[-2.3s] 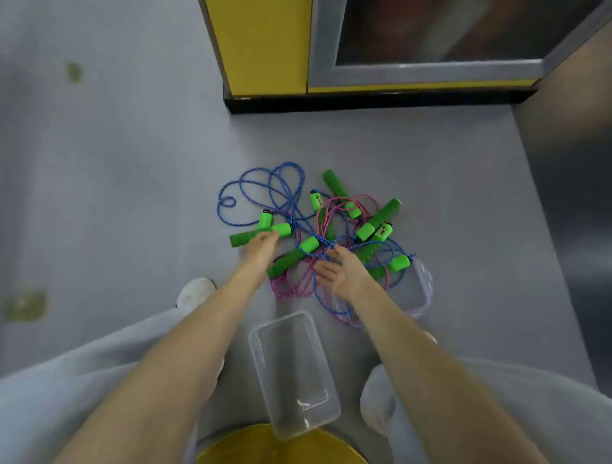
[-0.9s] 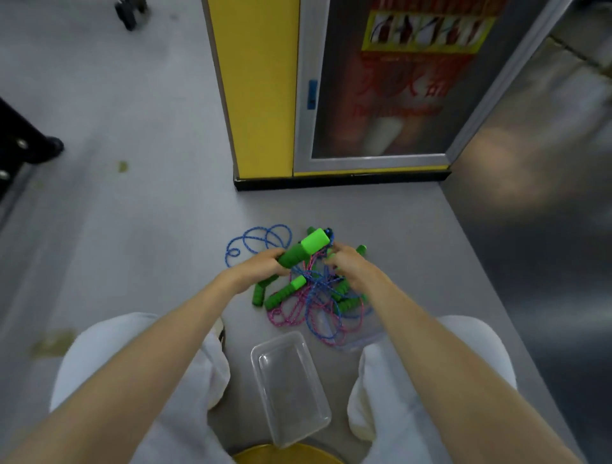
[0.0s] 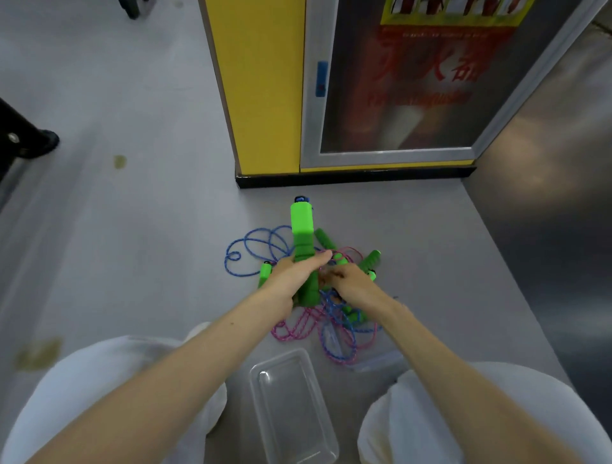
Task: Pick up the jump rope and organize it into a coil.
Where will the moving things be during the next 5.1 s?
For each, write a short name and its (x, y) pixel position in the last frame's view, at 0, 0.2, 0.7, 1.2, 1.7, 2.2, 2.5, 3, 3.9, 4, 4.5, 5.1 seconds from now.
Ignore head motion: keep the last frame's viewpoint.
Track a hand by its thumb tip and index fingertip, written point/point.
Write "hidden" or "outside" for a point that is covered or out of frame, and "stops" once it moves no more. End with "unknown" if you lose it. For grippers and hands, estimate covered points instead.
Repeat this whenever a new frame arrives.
blue jump rope with green handles: (304, 243) (299, 248) (282, 251) (258, 240) (307, 258) (281, 239) (255, 228) (261, 248) (259, 244) (254, 243) (216, 231) (307, 257)
left hand: (333, 256)/(324, 264) (319, 266)/(314, 267) (310, 278)/(305, 281) (281, 266)/(271, 262) (319, 292)/(318, 281) (310, 253)/(304, 258) (284, 244)/(277, 247) (281, 270)/(271, 270) (288, 255)/(283, 261) (283, 250)/(280, 256) (245, 238)/(239, 241) (329, 280)/(313, 285)
right hand: (323, 275)/(316, 290) (312, 274)/(317, 297) (335, 313)/(317, 303) (333, 321)/(336, 323) (334, 269)/(330, 285) (314, 298)/(296, 283) (320, 315)/(324, 315) (326, 290)/(327, 295) (297, 307)/(291, 292) (287, 319)/(277, 293) (328, 306)/(330, 297) (337, 260)/(334, 272)

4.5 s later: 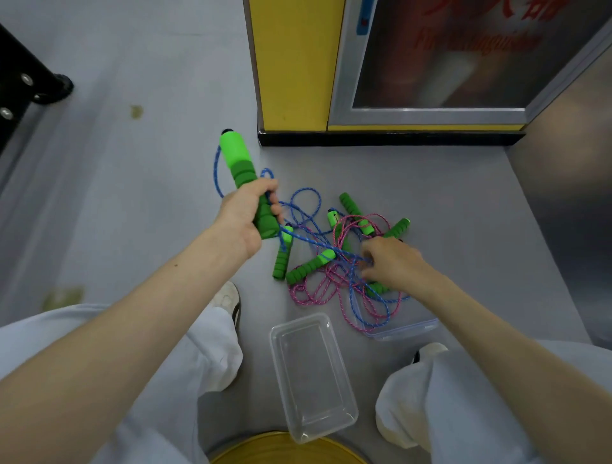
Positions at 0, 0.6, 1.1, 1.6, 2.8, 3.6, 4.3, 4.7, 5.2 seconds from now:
blue jump rope with green handles: (246, 176) (348, 210) (325, 189) (256, 159) (314, 199) (248, 173) (349, 224) (333, 216) (295, 179)
left hand: (279, 186)/(272, 188) (373, 237)/(354, 241) (357, 210)/(351, 212) (292, 167)/(283, 174) (350, 222)/(339, 222) (278, 190)/(271, 194) (377, 255)/(362, 252) (363, 235)/(358, 237) (331, 190)/(324, 193)
right hand: (363, 268)/(367, 259) (380, 217)/(377, 230) (377, 233)/(371, 250) (341, 276)/(351, 281) (344, 267)/(340, 269) (393, 285)/(407, 285) (389, 195)/(350, 208) (368, 219)/(353, 212) (334, 272)/(331, 261)

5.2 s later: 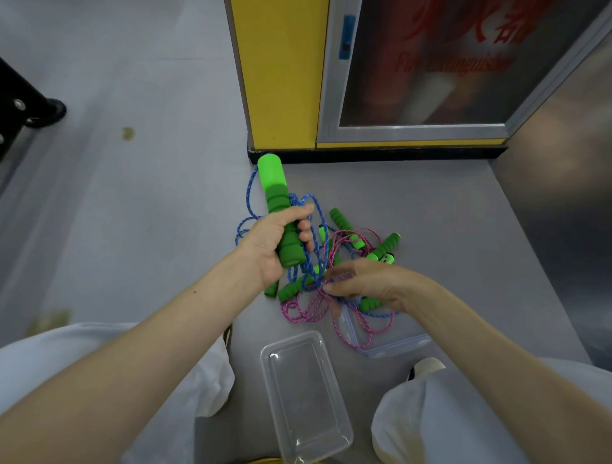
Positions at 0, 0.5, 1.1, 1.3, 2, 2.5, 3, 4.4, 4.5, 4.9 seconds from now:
blue jump rope with green handles: (278, 199) (264, 204) (329, 217) (324, 217) (242, 178) (317, 227) (317, 223) (348, 246) (350, 247) (356, 246)
left hand: (314, 209)/(306, 212) (298, 222)/(289, 224) (356, 247)/(348, 246) (348, 249)/(342, 248) (279, 187)/(274, 190) (349, 241)/(342, 247) (342, 251)/(335, 249) (353, 235)/(350, 249) (358, 238)/(358, 246) (369, 252)/(367, 243)
right hand: (320, 290)/(318, 279) (368, 236)/(372, 264) (372, 197)/(367, 217) (376, 201)/(358, 223) (332, 269)/(327, 236) (356, 217)/(353, 217) (371, 204)/(364, 208) (340, 224)/(330, 232) (342, 214)/(322, 233) (342, 217)/(328, 230)

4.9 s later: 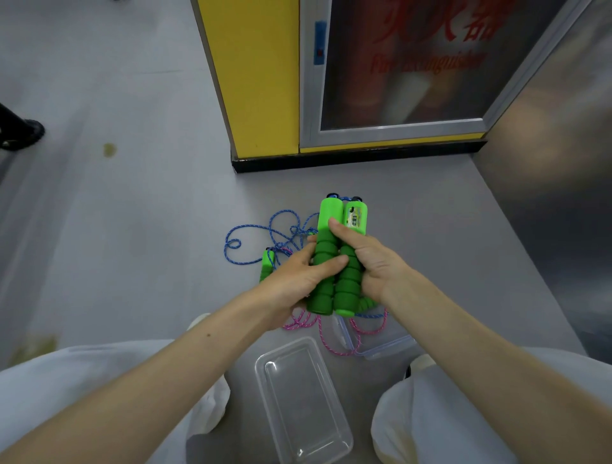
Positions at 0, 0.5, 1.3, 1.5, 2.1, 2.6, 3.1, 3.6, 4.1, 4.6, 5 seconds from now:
blue jump rope with green handles: (338, 251) (327, 260) (328, 276) (324, 281) (318, 269) (309, 264) (309, 261) (304, 252) (294, 239) stops
left hand: (350, 256)/(348, 247) (345, 279)/(350, 276) (342, 297)/(346, 296) (344, 302)/(346, 299) (331, 296)/(334, 295) (320, 287)/(327, 288) (321, 278)/(331, 279) (320, 265)/(328, 267) (313, 250)/(320, 253) stops
right hand: (322, 223)/(310, 236) (315, 236)/(305, 243) (326, 225)/(319, 231) (324, 227)/(313, 235) (345, 209)/(334, 212) (345, 231)/(336, 231) (331, 252)/(328, 232) (325, 244)/(316, 237) (338, 234)/(331, 226) (326, 244)/(323, 238) (331, 244)/(328, 235)

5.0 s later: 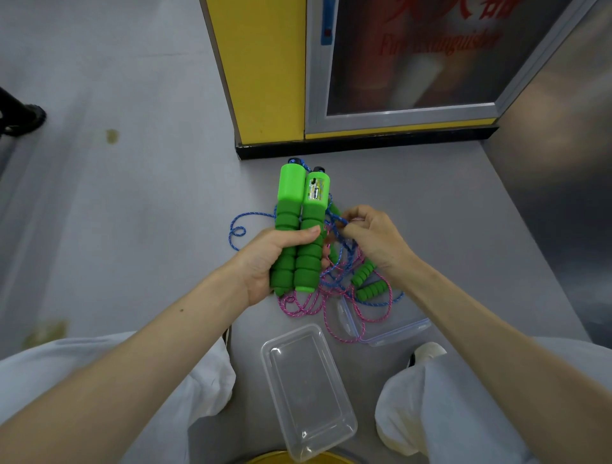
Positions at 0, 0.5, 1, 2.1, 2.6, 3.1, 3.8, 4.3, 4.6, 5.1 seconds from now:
blue jump rope with green handles: (300, 224) (299, 218) (300, 221) (322, 228) (321, 226) (323, 228) (304, 219) (315, 217) (326, 222) (321, 222)
left hand: (324, 235)/(330, 236) (322, 234)/(322, 230) (313, 242)/(304, 233) (323, 233)/(321, 226) (335, 237)/(329, 221) (337, 254)/(331, 233) (313, 244)/(310, 221) (277, 257)/(289, 221) (292, 244)/(305, 211) (332, 240)/(326, 241)
right hand: (339, 231)/(336, 222) (332, 222)/(331, 226) (319, 251)/(321, 250) (340, 204)/(337, 229) (342, 205)/(329, 223) (344, 206)/(336, 232) (334, 227)/(335, 235) (329, 232)/(328, 244) (336, 204)/(341, 238) (343, 209)/(336, 220)

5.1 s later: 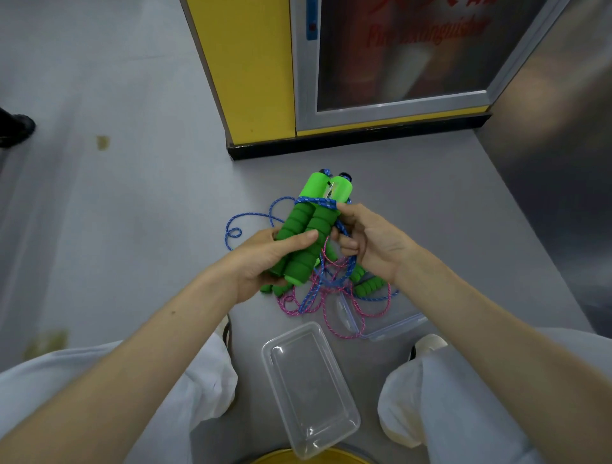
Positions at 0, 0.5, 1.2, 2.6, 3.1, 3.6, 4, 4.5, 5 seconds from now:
blue jump rope with green handles: (312, 222) (298, 219) (296, 210) (314, 219) (295, 210) (294, 213) (309, 219) (321, 215) (298, 213)
left hand: (322, 239)/(318, 240) (308, 242)/(303, 230) (295, 228)/(276, 220) (319, 224)/(320, 227) (309, 229)/(306, 223) (288, 234)/(274, 213) (269, 258)/(284, 212) (319, 218)/(302, 206) (306, 236)/(301, 229)
right hand: (333, 207)/(327, 219) (325, 240)/(325, 238) (326, 258)/(311, 250) (328, 203)/(324, 222) (325, 228)/(325, 233) (320, 236)/(316, 253) (317, 218)/(329, 249) (328, 199)/(351, 225) (330, 202)/(325, 238)

